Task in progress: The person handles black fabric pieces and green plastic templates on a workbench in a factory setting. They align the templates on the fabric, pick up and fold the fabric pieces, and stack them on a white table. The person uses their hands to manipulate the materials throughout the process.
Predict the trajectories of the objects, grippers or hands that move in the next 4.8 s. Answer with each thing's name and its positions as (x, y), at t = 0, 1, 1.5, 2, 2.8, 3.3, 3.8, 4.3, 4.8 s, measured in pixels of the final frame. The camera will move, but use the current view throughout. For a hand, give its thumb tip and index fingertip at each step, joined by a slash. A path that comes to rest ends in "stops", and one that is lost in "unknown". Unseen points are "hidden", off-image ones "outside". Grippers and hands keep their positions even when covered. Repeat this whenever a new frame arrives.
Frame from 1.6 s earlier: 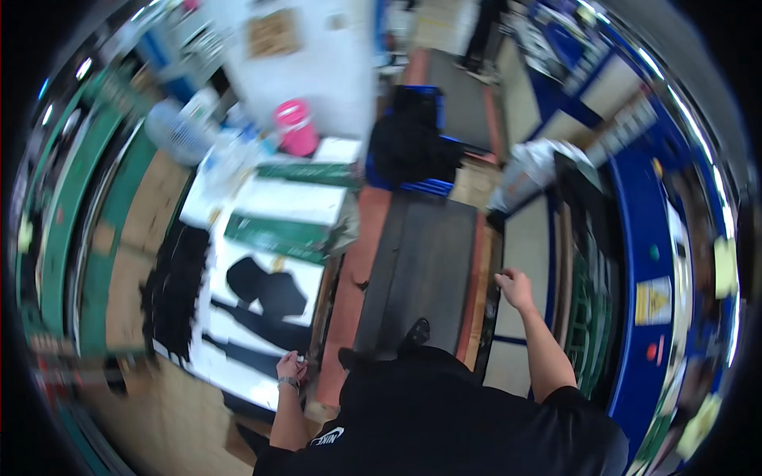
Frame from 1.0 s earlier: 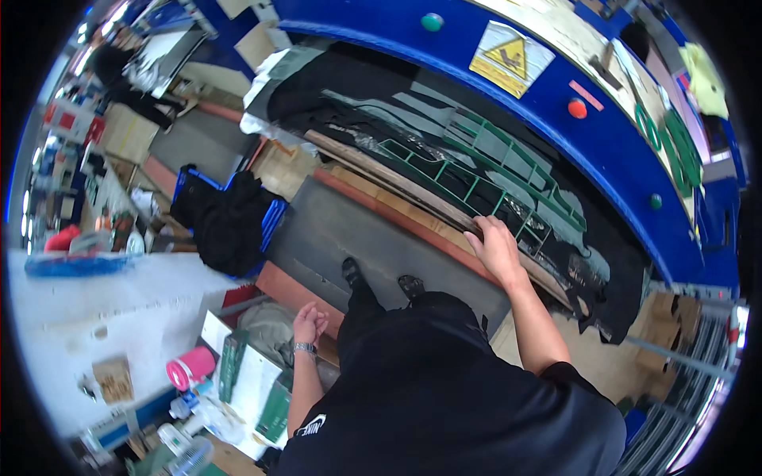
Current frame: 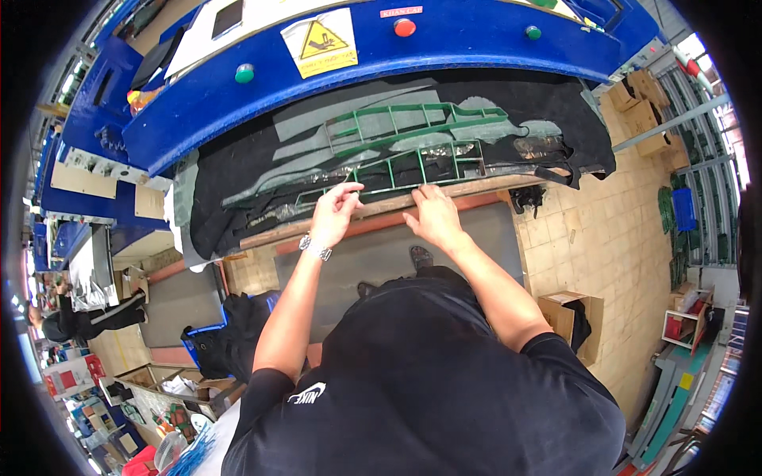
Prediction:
green ladder-shaped cutting die: (407, 123) (433, 164) (271, 191) (296, 230) (295, 228) (295, 231) (295, 230) (286, 325) (367, 431)
green ladder-shaped cutting die: (395, 174) (416, 224) (395, 220) (341, 178) (307, 214) (307, 218) (307, 216) (289, 308) (356, 422)
left hand: (356, 195)/(360, 188) (401, 189)/(399, 151) (288, 223)/(267, 210) (293, 228)/(304, 230) (294, 226)/(294, 219) (292, 224)/(296, 219) (298, 216)/(301, 210) (288, 313)/(287, 303) (354, 424)/(350, 419)
right hand: (409, 216)/(417, 197) (396, 247)/(398, 244) (408, 227)/(413, 224) (333, 167)/(342, 176) (294, 201)/(300, 211) (293, 206)/(301, 215) (298, 205)/(310, 214) (349, 248)/(356, 250) (341, 343)/(344, 340)

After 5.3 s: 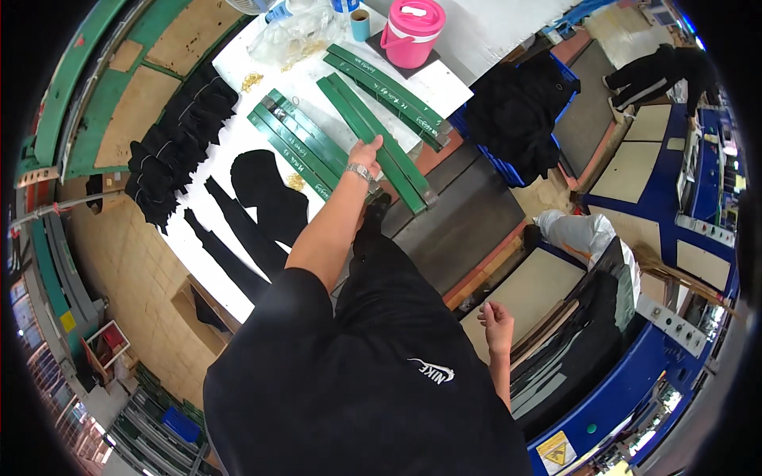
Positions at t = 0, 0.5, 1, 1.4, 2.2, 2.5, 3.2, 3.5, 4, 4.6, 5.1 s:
green ladder-shaped cutting die: (369, 145) (354, 119) (344, 128) (341, 130) stops
green ladder-shaped cutting die: (382, 139) (363, 110) (352, 116) (346, 121) (342, 109) (345, 119) stops
left hand: (380, 137)/(378, 134) (364, 118)/(362, 116) (358, 122)/(355, 123) (354, 124)/(347, 128) (371, 111)/(362, 110) (374, 127)/(356, 123) (350, 123)/(343, 122) (415, 169)/(420, 163) (473, 297)/(479, 286) (421, 340)/(425, 328) (319, 266)/(317, 259)
right hand: (487, 305)/(485, 304) (485, 296)/(483, 296) (486, 278)/(483, 279) (485, 277)/(484, 277) (498, 283)/(494, 282) (488, 301)/(483, 301) (459, 346)/(454, 347) (403, 421)/(397, 418) (345, 459)/(336, 455) (435, 441)/(427, 442) (505, 382)/(510, 387)

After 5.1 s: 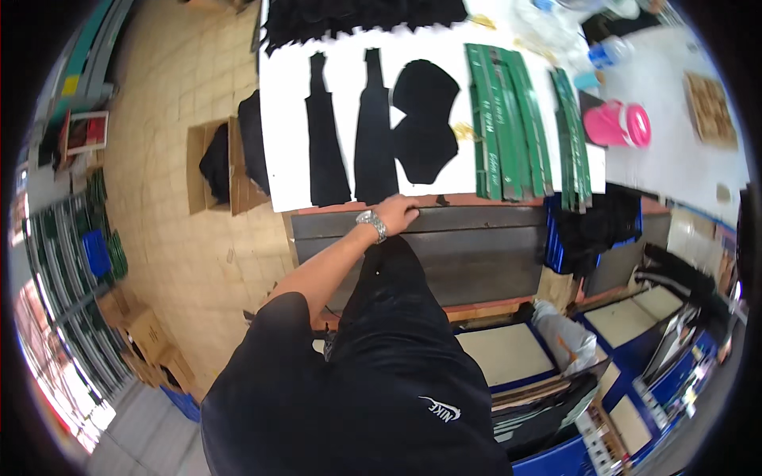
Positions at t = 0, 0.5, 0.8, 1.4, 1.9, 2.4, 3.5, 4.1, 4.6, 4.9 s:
large black fabric sheet with cutouts: (542, 416) (542, 416) (542, 416) (542, 416) (542, 416) (542, 416) (542, 416) (542, 416) (542, 416) (447, 419)
left hand: (418, 215)/(418, 207) (388, 181)/(389, 166) (387, 183)/(387, 170) (457, 208)/(462, 201) (468, 251)/(475, 245) (437, 235)/(443, 229) (419, 296)/(427, 287) (445, 343)/(455, 333) (536, 407)/(538, 407) (572, 391)/(575, 388)
right hand: (482, 416)/(479, 421) (508, 409)/(510, 415) (495, 418)/(498, 423) (439, 408)/(438, 410) (439, 408)/(441, 411) (439, 406)/(437, 411) (442, 398)/(438, 404) (436, 400)/(441, 404) (387, 421)/(386, 422) (374, 412)/(369, 414)

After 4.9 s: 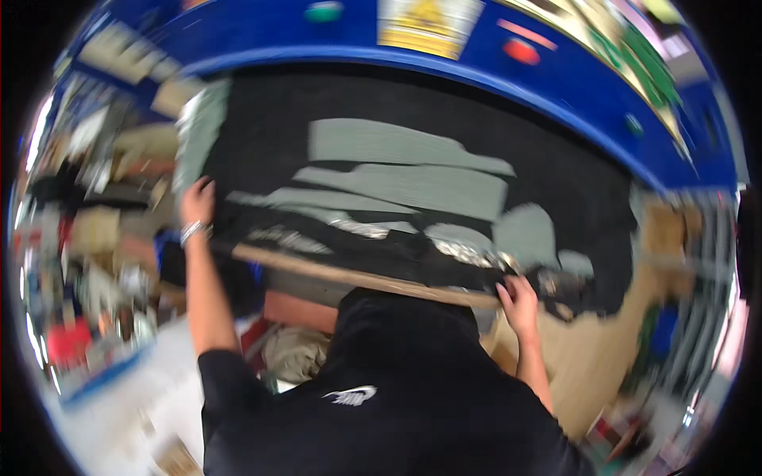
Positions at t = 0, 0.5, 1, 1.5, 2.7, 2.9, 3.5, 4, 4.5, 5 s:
green cutting die with white lettering: (264, 408) (264, 408) (264, 408) (264, 408) (264, 408) (264, 408) (264, 408) (275, 401) (280, 391) (313, 336)
green cutting die with white lettering: (273, 408) (273, 408) (273, 408) (273, 408) (273, 408) (273, 408) (273, 408) (283, 402) (291, 395) (319, 358)
large black fabric sheet with cutouts: (417, 190) (451, 199) (461, 198) (439, 191) (446, 183) (443, 192) stops
left hand: (213, 185)/(208, 179) (201, 184)/(188, 177) (245, 181)/(242, 168) (413, 205)/(415, 199) (403, 293)/(400, 284) (372, 327)/(368, 320) (282, 412)/(283, 405) (276, 416)/(277, 410) (279, 405)/(281, 398) (299, 354)/(282, 346)
right hand: (503, 287)/(510, 281) (573, 304)/(578, 307) (602, 307)/(602, 323) (607, 304)/(604, 312) (561, 194)/(574, 172) (555, 188)/(569, 164) (446, 273)/(419, 230) unknown

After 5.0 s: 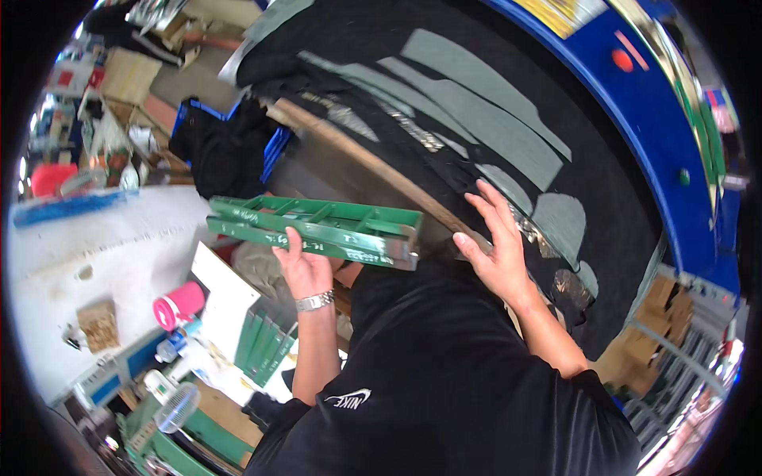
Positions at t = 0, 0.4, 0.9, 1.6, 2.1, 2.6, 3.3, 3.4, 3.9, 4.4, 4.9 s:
green cutting die with white lettering: (317, 215) (536, 185) (518, 189) (571, 198) (631, 241) (612, 236) (609, 234) stops
green cutting die with white lettering: (312, 240) (502, 205) (498, 207) (499, 213) (504, 219) stops
left hand: (290, 230)/(275, 217) (449, 179)/(436, 161) (462, 192)/(451, 182) (437, 180)/(439, 189) (443, 169)/(432, 152) (543, 180)/(548, 153) (550, 175)/(552, 160) stops
right hand: (458, 239)/(472, 199) (542, 269)/(548, 242) (540, 240)/(538, 229) (556, 235)/(558, 234) (621, 277)/(628, 278) (615, 280)/(634, 273) (614, 285)/(630, 282) stops

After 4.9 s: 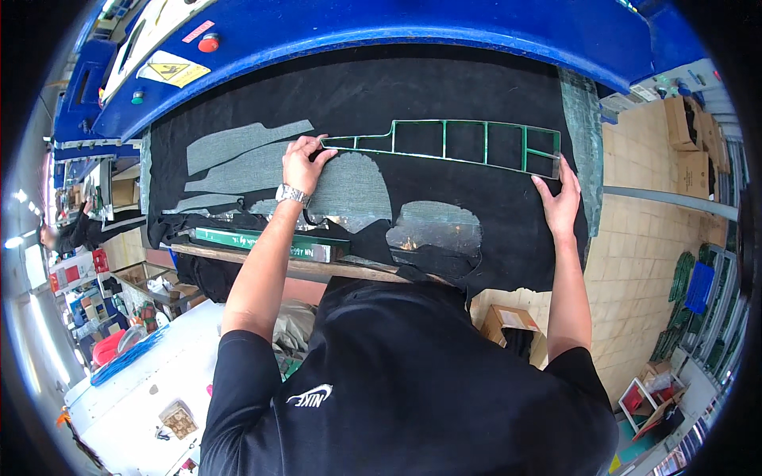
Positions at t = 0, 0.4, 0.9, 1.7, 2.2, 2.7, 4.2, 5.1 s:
green cutting die with white lettering: (272, 244) (272, 244) (272, 244) (272, 244) (275, 243) (369, 225) (412, 223) (437, 106)
left hand: (334, 153)/(327, 138) (329, 152)/(323, 138) (329, 153)/(324, 138) (324, 171)/(311, 136) (293, 254)/(284, 248) (382, 227)/(365, 219) (286, 251)/(286, 235) (317, 121)/(310, 108)
right hand: (537, 179)/(562, 157) (536, 179)/(558, 159) (536, 191)/(558, 172) (537, 199)/(560, 177) (531, 195)/(549, 172) (471, 214)/(473, 179) (509, 208)/(508, 180) (551, 121)/(553, 105)

